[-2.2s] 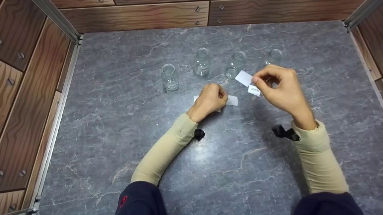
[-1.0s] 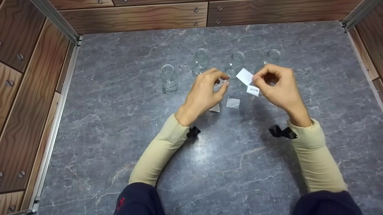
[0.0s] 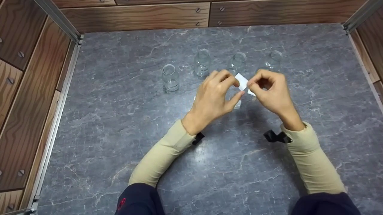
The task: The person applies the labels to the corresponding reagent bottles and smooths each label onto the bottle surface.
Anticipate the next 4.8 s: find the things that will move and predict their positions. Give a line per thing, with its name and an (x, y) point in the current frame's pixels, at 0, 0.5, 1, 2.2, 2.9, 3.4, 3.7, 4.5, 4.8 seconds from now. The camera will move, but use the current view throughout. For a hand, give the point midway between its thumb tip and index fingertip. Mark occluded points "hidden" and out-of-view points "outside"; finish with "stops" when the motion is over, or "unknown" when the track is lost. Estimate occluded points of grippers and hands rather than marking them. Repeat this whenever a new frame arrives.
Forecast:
left hand: (245, 93) (244, 95) (244, 94) (236, 86) (237, 85) stops

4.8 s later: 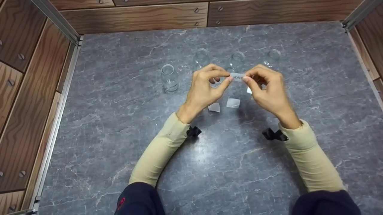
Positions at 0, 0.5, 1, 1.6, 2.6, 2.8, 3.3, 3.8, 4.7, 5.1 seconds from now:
left hand: (235, 81) (236, 82) (236, 82) (235, 81) (233, 79) (231, 76) (238, 69) (239, 70) (238, 72) (238, 73)
right hand: (247, 82) (247, 81) (246, 81) (245, 80) (244, 79) (244, 79) (244, 79) (245, 79) (246, 78) (243, 75)

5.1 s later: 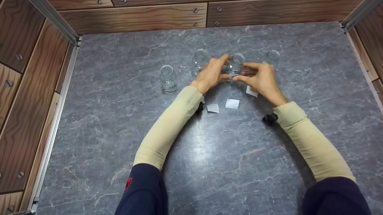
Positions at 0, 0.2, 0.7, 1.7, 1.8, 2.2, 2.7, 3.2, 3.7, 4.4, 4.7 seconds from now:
left hand: (237, 73) (237, 74) (237, 73) (237, 73) (237, 73) (235, 71) (228, 77) (232, 86) (237, 91) (240, 93) (244, 94)
right hand: (242, 76) (242, 75) (244, 75) (244, 77) (244, 76) (246, 77) (251, 85) (260, 93) stops

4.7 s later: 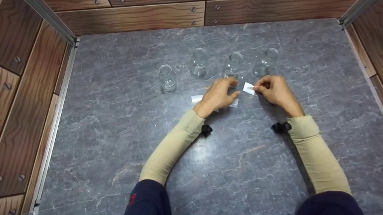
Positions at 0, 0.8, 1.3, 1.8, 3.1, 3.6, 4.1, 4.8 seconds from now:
small white printed label: (249, 88) (249, 91) (250, 91) (248, 91) (228, 100) (225, 97) stops
left hand: (243, 92) (248, 91) (249, 91) (246, 92) (224, 102) (227, 100) (228, 100) (230, 101)
right hand: (259, 91) (258, 93) (259, 93) (256, 93) (238, 99) (232, 101) stops

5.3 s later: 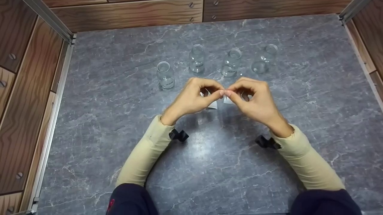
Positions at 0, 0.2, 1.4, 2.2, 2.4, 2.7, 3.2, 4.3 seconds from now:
small white printed label: (225, 92) (225, 92) (228, 86) (229, 85) (229, 85) (230, 85) (239, 80) (252, 71)
white label backing paper: hidden hidden (222, 87) (220, 86) (219, 86) (218, 85) (222, 83) (247, 91)
left hand: (229, 97) (229, 97) (223, 92) (220, 90) (218, 89) (217, 89) (220, 87) (244, 93)
right hand: (230, 97) (232, 96) (238, 92) (240, 91) (240, 91) (242, 90) (253, 87) (265, 78)

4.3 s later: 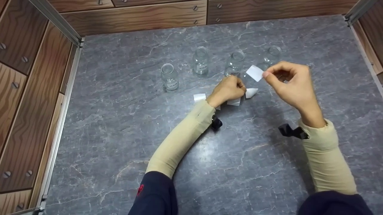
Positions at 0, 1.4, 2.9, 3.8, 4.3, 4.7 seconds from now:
small white printed label: (255, 73) (251, 73) (242, 80) (244, 82) (246, 78) (247, 76)
left hand: (248, 95) (241, 88) (246, 93) (244, 90) (244, 86) (245, 84)
right hand: (268, 79) (264, 79) (251, 87) (252, 84) (257, 79) (256, 80)

